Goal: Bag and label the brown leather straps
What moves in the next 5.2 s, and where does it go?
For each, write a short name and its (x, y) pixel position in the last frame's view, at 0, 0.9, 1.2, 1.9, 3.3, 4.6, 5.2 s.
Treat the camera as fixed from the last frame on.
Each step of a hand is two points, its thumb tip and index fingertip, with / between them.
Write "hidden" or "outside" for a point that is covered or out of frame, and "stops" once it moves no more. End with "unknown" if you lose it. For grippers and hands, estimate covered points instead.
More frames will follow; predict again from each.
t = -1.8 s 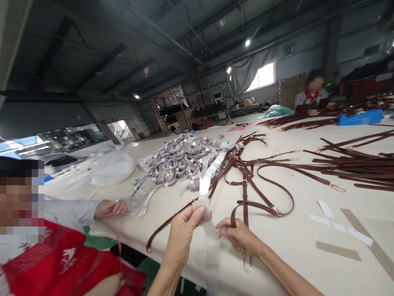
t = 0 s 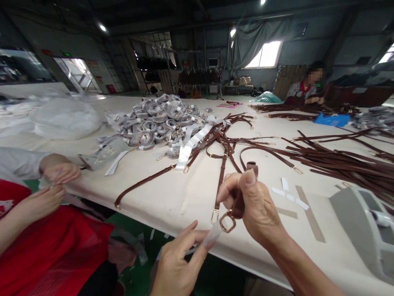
brown leather strap with gold buckle: (252, 169) (237, 179) (235, 181) (236, 186) (248, 150) (251, 160) (252, 167)
translucent wrapping strip: (212, 236) (211, 236) (213, 237) (196, 249) (198, 237) (244, 212) (240, 213)
left hand: (209, 242)/(211, 246) (213, 243)/(213, 246) (217, 245)/(218, 243) (203, 255)/(202, 256) (207, 240)/(204, 246) (257, 206)/(247, 197) (248, 216)/(245, 219)
right hand: (247, 172)/(220, 203) (224, 185)/(194, 211) (221, 188)/(193, 211) (210, 194)/(189, 206) (215, 181)/(203, 189) (248, 181)/(227, 185) (242, 190)/(227, 193)

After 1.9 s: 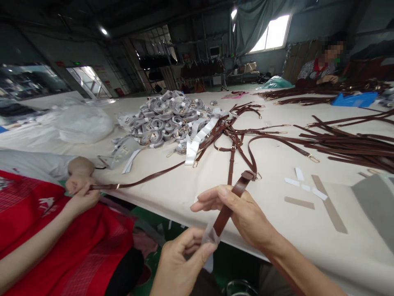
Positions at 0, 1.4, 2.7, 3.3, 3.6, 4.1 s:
brown leather strap with gold buckle: (246, 178) (257, 139) (260, 150) (262, 158) (258, 166) (251, 169)
translucent wrapping strip: (210, 238) (210, 228) (256, 203) (252, 205) (248, 213) (247, 213)
left hand: (217, 244)/(216, 245) (219, 231)/(217, 236) (269, 197)/(258, 188) (260, 207)/(257, 210) (258, 215)/(255, 224) (257, 217)/(254, 220)
right hand: (219, 187)/(200, 199) (223, 173)/(212, 182) (259, 172)/(237, 177) (253, 181)/(237, 185) (264, 162)/(250, 166) (251, 178)/(240, 183)

